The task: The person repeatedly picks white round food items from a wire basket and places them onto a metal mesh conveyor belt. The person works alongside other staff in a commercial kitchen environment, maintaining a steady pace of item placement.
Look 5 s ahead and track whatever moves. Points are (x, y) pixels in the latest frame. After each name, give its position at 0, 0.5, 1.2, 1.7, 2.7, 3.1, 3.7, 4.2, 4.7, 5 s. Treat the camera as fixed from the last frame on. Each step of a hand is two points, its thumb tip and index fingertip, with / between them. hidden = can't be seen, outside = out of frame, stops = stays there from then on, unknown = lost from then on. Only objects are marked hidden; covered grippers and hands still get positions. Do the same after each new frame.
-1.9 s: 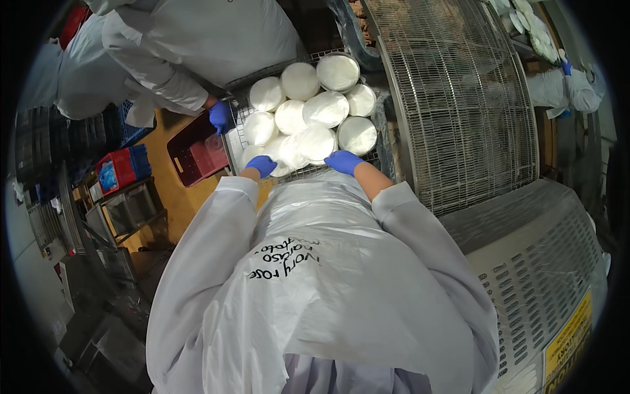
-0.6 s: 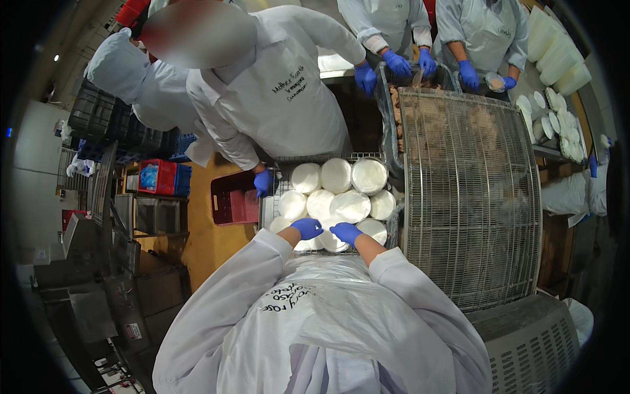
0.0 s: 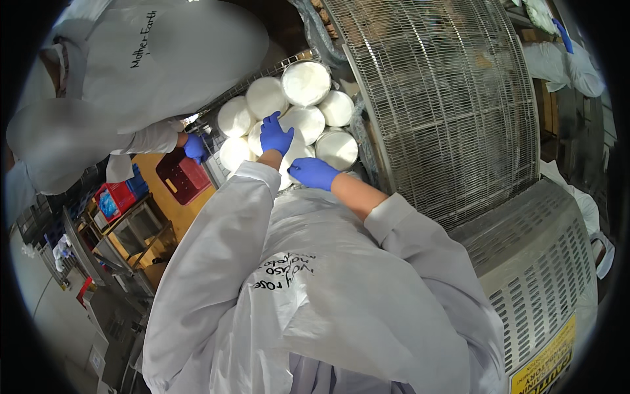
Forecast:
stack of white round sheets: (305, 124) (302, 124) (298, 155) (304, 164) (302, 145) (306, 144) (305, 142) (300, 148) (304, 152) (308, 148)
translucent round sheet: hidden hidden hidden hidden (286, 269) (331, 211) (372, 255) (374, 237) (383, 236) (383, 242)
left hand: (292, 129)/(278, 113) (286, 127)/(281, 117) (269, 214)/(279, 196) (271, 245)/(280, 221) (266, 227)/(268, 208) (277, 223)/(277, 206) (292, 221)/(294, 203) (288, 226)/(290, 208) (293, 227)/(295, 211) (292, 228)/(295, 211)
right hand: (289, 170)/(295, 171) (298, 162)/(301, 163) (294, 203)/(295, 181) (290, 227)/(288, 206) (334, 191)/(326, 185) (363, 154)/(361, 132) (363, 202)/(365, 188) (357, 188)/(358, 175) (357, 191)/(359, 180) (359, 186)/(362, 174)

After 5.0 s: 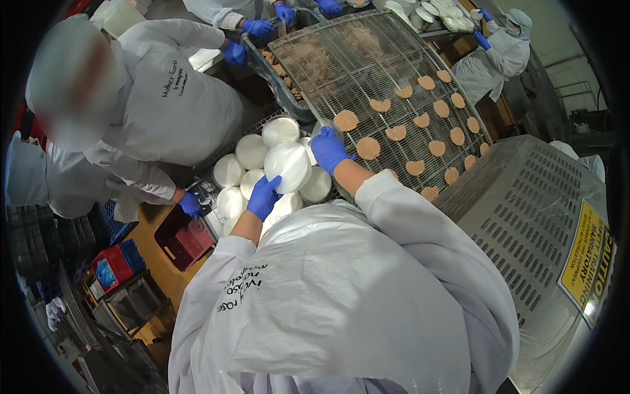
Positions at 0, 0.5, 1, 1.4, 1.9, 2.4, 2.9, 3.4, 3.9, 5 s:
stack of white round sheets: (287, 166) (273, 175) (279, 175) (296, 174) (306, 172) (319, 163) (340, 136) (318, 120) (305, 139) (330, 126)
translucent round sheet: (328, 131) (367, 110) (352, 162) (339, 136) stops
translucent round sheet: hidden hidden hidden hidden (418, 123) (422, 122) (376, 55) stops
translucent round sheet: hidden hidden hidden hidden hidden hidden hidden (403, 101) (397, 76) (397, 76)
left hand: (278, 176)/(280, 171) (266, 185)/(269, 180) (270, 184)/(272, 178) (286, 177)/(286, 170) (295, 174)/(294, 169) (309, 165)/(308, 163) (329, 140)/(326, 137) (310, 121)/(309, 121) (297, 143)/(295, 139) (318, 133)/(315, 132)
right hand: (320, 148)/(320, 142) (375, 121)/(373, 110) (360, 169)/(352, 160) (311, 158)/(313, 152) (418, 113)/(419, 114) (422, 127)/(422, 116) (373, 131)/(368, 124) (407, 86)/(408, 87) (365, 129)/(358, 121) (444, 91)/(443, 84)

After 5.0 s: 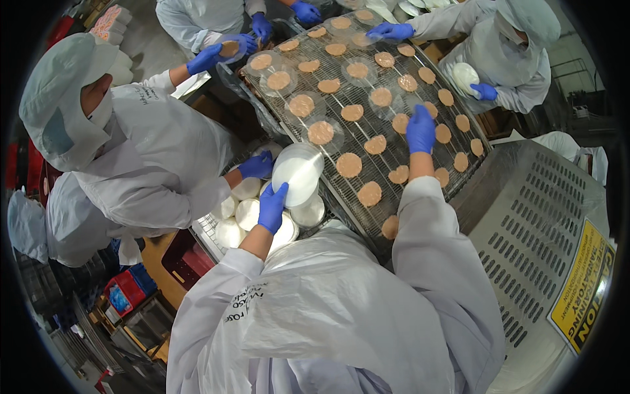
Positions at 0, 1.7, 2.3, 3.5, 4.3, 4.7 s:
stack of white round sheets: (296, 174) (267, 203) (266, 205) (319, 236) (286, 242) (310, 275)
translucent round sheet: (411, 108) (393, 120) (393, 120) (393, 120) hidden hidden
translucent round sheet: hidden (283, 183) (346, 176) stops
left hand: (285, 185)/(284, 180) (257, 207)/(259, 200) (255, 208)/(258, 201) (313, 236)/(316, 232) (281, 248)/(283, 242) (305, 279)/(304, 266)
right hand: (414, 117)/(413, 109) (288, 176)/(289, 168) (307, 225)/(305, 223) (323, 233)/(327, 219) (298, 238)/(294, 226) (323, 265)/(316, 258)

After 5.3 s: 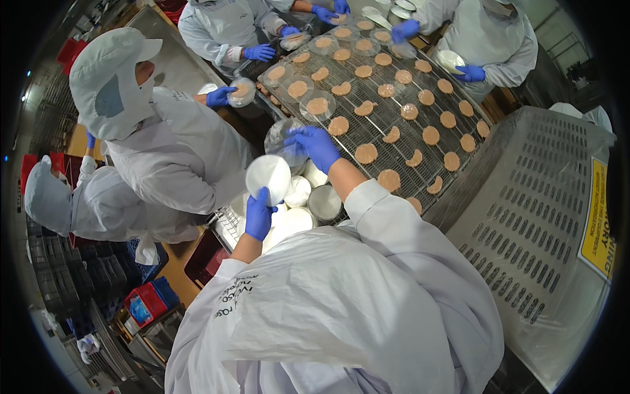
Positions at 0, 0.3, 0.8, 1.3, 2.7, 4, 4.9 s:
stack of white round sheets: (268, 179) (264, 175) (267, 172) (266, 182) (284, 137) (282, 118) (303, 162)
translucent round sheet: (285, 141) (314, 165) (280, 70) stops
translucent round sheet: hidden hidden hidden hidden (414, 99) (378, 86) (378, 86)
left hand: (265, 188)/(269, 184) (258, 182)/(264, 180) (258, 176)/(263, 177) (255, 182)/(261, 187) (276, 138)/(280, 144) (274, 116)/(277, 123) (295, 162)/(298, 162)
right hand: (295, 137)/(290, 136) (315, 157)/(311, 154) (283, 165)/(290, 160) (280, 170)/(281, 168) (396, 99)/(399, 94) (392, 73)/(395, 71) (309, 142)/(302, 136)

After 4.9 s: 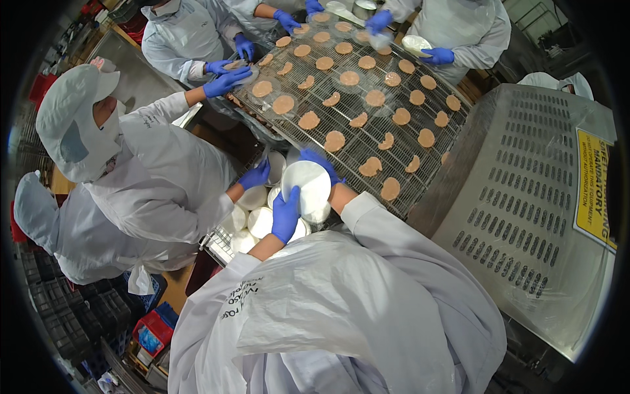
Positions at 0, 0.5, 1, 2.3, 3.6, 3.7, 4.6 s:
stack of white round sheets: (305, 186) (313, 201) (320, 205) (299, 156) (277, 171) (278, 178) (278, 188)
left hand: (298, 188)/(299, 187) (305, 201)/(308, 202) (311, 205)/(314, 208) (288, 158)/(289, 159) (268, 174)/(272, 175) (267, 181)/(270, 181) (269, 190)/(273, 191)
right hand: (304, 161)/(297, 156) (315, 177)/(300, 178) (319, 180)/(306, 181) (317, 140)/(319, 139) (296, 162)/(301, 158) (300, 167)/(303, 167) (343, 187)/(339, 177)

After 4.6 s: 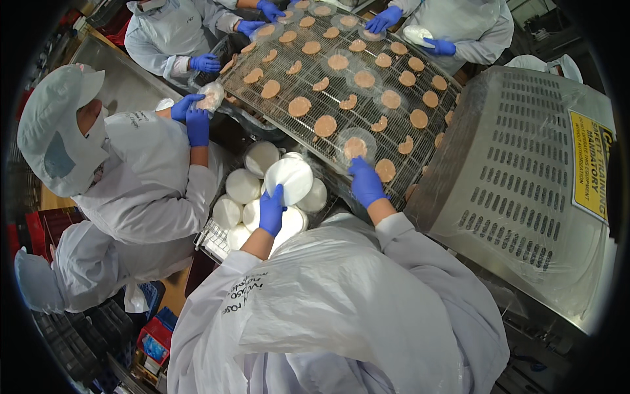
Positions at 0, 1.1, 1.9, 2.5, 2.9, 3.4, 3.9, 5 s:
stack of white round sheets: (288, 181) (295, 153) (300, 178) (293, 177) (293, 170) (293, 162) (296, 160) (305, 161)
translucent round sheet: (355, 147) (311, 95) (311, 95) (311, 95) (311, 95) (311, 95) (311, 95) hidden
translucent round sheet: hidden (397, 81) (375, 83) (375, 83) (375, 83) (375, 83) (375, 83) hidden
translucent round sheet: hidden hidden (337, 152) (373, 156) stops
translucent round sheet: hidden hidden hidden hidden (343, 128) (419, 86) (378, 70) (378, 70)
left hand: (279, 185)/(282, 185) (284, 160)/(287, 162) (288, 183)/(289, 183) (282, 183)/(282, 183) (281, 177)/(284, 179) (282, 172)/(284, 171) (287, 167)/(288, 165) (298, 170)/(297, 168)
right hand: (357, 175)/(352, 165) (396, 101)/(396, 98) (344, 145)/(345, 139) (356, 174)/(353, 165) (341, 147)/(338, 139) (428, 92)/(426, 89) (312, 151)/(319, 147) (366, 118)/(363, 116)

